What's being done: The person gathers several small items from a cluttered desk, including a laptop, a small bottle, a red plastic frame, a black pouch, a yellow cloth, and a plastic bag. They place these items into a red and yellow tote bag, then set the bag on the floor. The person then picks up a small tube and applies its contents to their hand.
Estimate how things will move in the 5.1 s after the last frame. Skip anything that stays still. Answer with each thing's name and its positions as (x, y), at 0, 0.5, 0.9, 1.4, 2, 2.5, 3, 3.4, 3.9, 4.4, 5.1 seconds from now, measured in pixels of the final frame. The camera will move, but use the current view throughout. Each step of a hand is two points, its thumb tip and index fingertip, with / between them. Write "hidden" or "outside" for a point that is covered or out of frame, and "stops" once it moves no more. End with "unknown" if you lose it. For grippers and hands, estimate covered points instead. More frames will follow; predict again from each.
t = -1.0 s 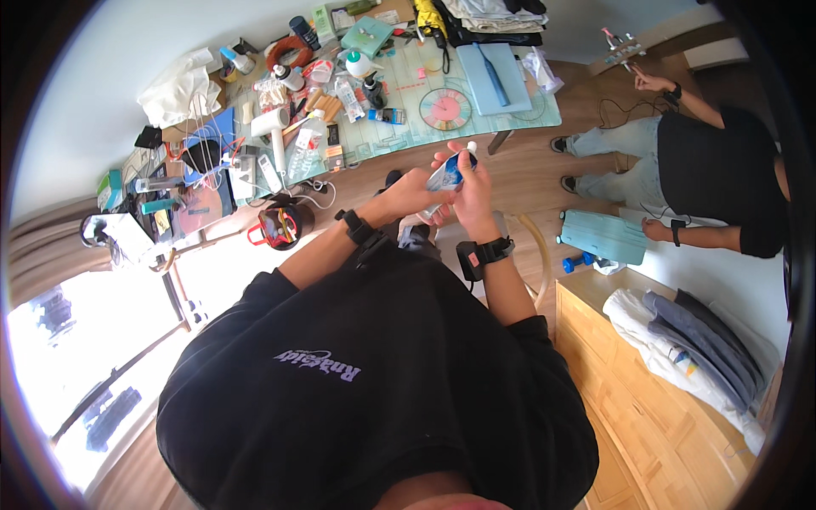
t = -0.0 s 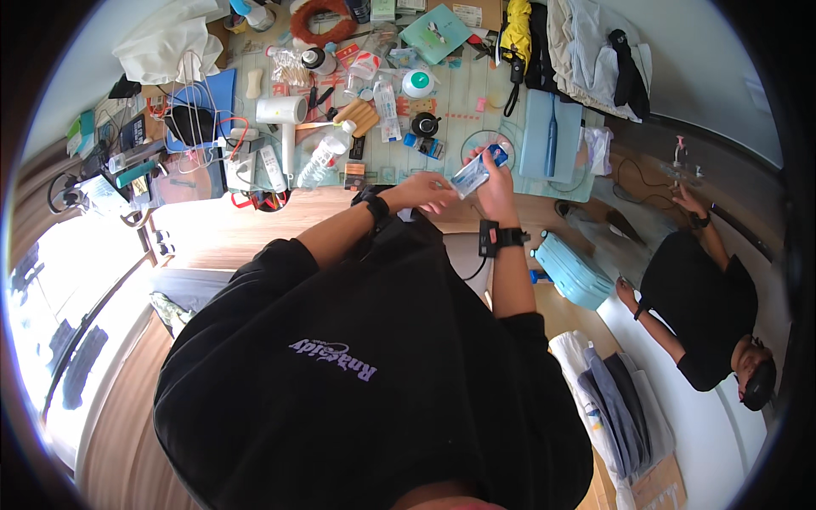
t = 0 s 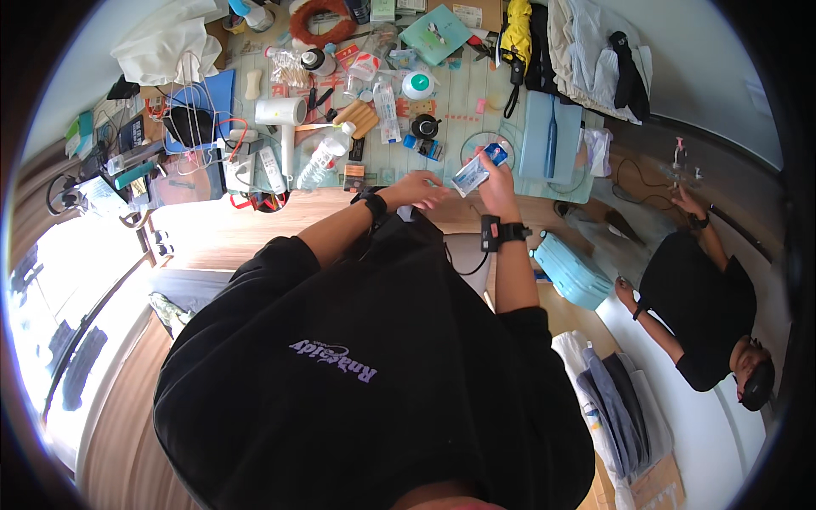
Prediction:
blue and silver toothpaste tube: (479, 168) (475, 144) (477, 141) (474, 142) (493, 144) (496, 150) stops
white toothpaste tube: (386, 110) (390, 110) (422, 122) (510, 175) (524, 150) stops
small black and red key bunch: (482, 47) (482, 47) (482, 47) (482, 47) (482, 47) (510, 73) (542, 109) (574, 173) (545, 190) (566, 181) (582, 174)
left hand: (447, 191)/(442, 192) (394, 130)/(392, 138) (411, 164)/(400, 169) (470, 171)/(460, 161) (479, 135)/(476, 122) (482, 60)/(485, 46) (509, 92)/(510, 84) (529, 148)/(537, 125) (507, 178)/(504, 157) (512, 194)/(513, 189) (491, 182)/(485, 175)
right hand: (484, 155)/(481, 152) (491, 155)/(496, 145) (477, 168)/(470, 157) (498, 160)/(493, 159) (509, 167)/(508, 159) (538, 199)/(531, 196) (553, 161)/(544, 156) (547, 139)/(524, 123) (504, 162)/(499, 153) (500, 195)/(506, 166) (553, 158)/(559, 146)

